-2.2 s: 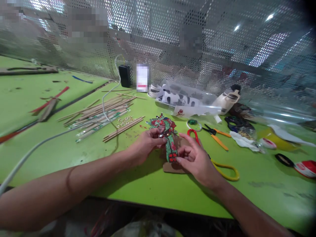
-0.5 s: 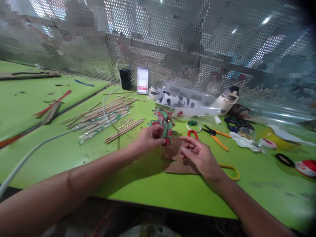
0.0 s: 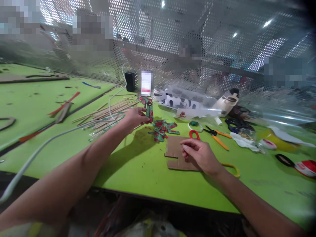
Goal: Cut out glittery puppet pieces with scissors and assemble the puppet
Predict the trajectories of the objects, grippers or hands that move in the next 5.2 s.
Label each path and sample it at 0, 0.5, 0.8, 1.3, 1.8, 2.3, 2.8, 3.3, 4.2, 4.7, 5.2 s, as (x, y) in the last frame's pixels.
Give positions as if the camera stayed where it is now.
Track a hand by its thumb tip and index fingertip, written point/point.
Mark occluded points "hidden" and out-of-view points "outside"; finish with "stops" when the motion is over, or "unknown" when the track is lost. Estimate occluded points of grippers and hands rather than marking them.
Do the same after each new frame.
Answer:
red and green puppet head and torso: (148, 108) (145, 112) (143, 115) (140, 116) (142, 116) stops
red and green puppet skirt piece: hidden (163, 126) (163, 126) (162, 127) (155, 118) (178, 149) (188, 154) (189, 154) (187, 155) (187, 157) (186, 158)
scissors with red and yellow handles: (207, 157) (207, 157) (207, 157) (207, 157) (207, 157) (207, 157) (207, 157) (207, 157) (210, 153) (227, 152) (224, 142)
right hand: (182, 146)/(179, 145) (172, 128)/(170, 129) (163, 121)/(165, 120) (159, 121)/(161, 120) (161, 114)/(163, 114) (184, 146)/(179, 139) (188, 152)/(182, 151) (212, 148)/(211, 152) (206, 159)/(214, 159) (227, 153)/(223, 151) (216, 146)/(218, 142)

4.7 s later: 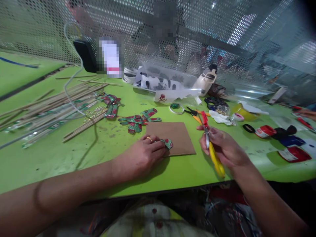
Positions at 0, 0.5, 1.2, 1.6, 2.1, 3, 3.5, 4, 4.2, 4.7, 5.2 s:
scissors with red and yellow handles: (207, 135) (205, 125) (190, 141) (188, 141) (187, 141) (184, 133) (187, 135) (185, 138) (185, 138) (185, 136) (185, 134)
right hand: (206, 133)/(202, 131) (195, 128)/(198, 123) (180, 143)/(185, 150) (179, 142)/(186, 149) (179, 142)/(188, 149) (179, 139)/(187, 147) (180, 141)/(188, 150) (179, 142)/(183, 146) (179, 141)/(182, 145) (179, 140)/(186, 148) (180, 140)/(187, 147)

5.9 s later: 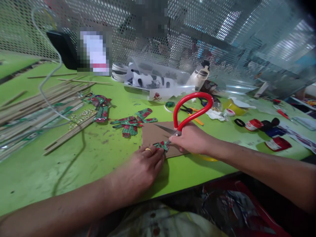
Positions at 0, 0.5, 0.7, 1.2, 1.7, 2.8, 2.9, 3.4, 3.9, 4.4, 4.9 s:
red and green puppet skirt piece: (161, 147) (165, 147) (164, 148) (165, 146) (167, 154) (170, 156) stops
scissors with red and yellow handles: (177, 134) (183, 137) (181, 140) (185, 141) (189, 137) (186, 140) (186, 140) (185, 140) (184, 140) (175, 135) (174, 131)
left hand: (161, 166)/(164, 159) (166, 158)/(166, 156) (166, 158)/(164, 156) (166, 163)/(162, 158) (170, 170)/(166, 157) (171, 176)/(166, 159) (171, 175)/(166, 160) (171, 173)/(166, 159) (170, 173)/(167, 158) (171, 175)/(167, 158) (173, 175)/(167, 159)
right hand: (173, 139)/(181, 145) (176, 142)/(184, 149) (175, 142)/(182, 147) (176, 141)/(186, 149) (179, 141)/(185, 151) (176, 142)/(183, 148) (176, 142)/(182, 147) (176, 141)/(183, 151) (175, 142)/(181, 149) (173, 138)/(179, 144) (173, 137)/(175, 145)

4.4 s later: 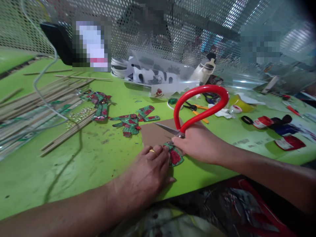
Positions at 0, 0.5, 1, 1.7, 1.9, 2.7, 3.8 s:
red and green puppet skirt piece: (174, 156) (174, 156) (174, 156) (174, 156) (174, 155) (170, 151) (161, 153)
scissors with red and yellow handles: (179, 134) (178, 131) (182, 135) (185, 130) (195, 119) (185, 120) (183, 120)
left hand: (175, 177)/(170, 158) (177, 176)/(170, 159) (175, 175)/(171, 157) (176, 176)/(170, 159) (175, 176)/(170, 159) (164, 164)/(165, 161) (162, 139)/(155, 141)
right hand: (177, 138)/(183, 145) (176, 137)/(180, 145) (176, 139)/(182, 147) (179, 138)/(186, 148) (185, 126)/(192, 137) (190, 121)/(180, 107) (154, 138)/(153, 130)

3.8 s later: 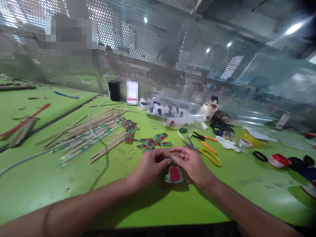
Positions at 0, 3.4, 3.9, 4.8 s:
red and green puppet skirt piece: (174, 173) (165, 170) (163, 171) (167, 164)
left hand: (176, 161)/(170, 163) (175, 163)/(163, 160) (172, 162)/(162, 159) (173, 153)/(166, 155)

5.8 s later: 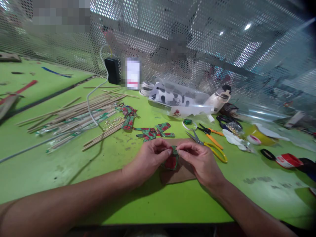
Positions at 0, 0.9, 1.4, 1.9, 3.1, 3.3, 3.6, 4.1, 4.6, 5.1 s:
red and green puppet head and torso: (129, 116) (129, 116) (129, 116) (129, 116) (137, 106) (158, 103) (165, 120) (171, 121) (180, 121) (181, 124)
red and green puppet skirt piece: (171, 161) (174, 162) (173, 160) (189, 153) (190, 151) (179, 159) (171, 159) (166, 158) (168, 162) (170, 167)
left hand: (180, 151)/(171, 152) (182, 156)/(175, 159) (175, 154)/(174, 156) (160, 127)/(160, 128) (138, 112)/(133, 114) (155, 116)/(149, 119) (173, 139)/(164, 134) (177, 144)/(169, 139) (173, 152)/(172, 150) (175, 153)/(176, 152)
right hand: (177, 152)/(177, 150) (177, 153)/(180, 149) (179, 157)/(178, 152) (198, 144)/(198, 140) (198, 142)/(197, 138) (188, 150)/(188, 146) (179, 155)/(180, 152) (174, 155)/(174, 153) (175, 157)/(175, 156) (174, 158)/(177, 154)

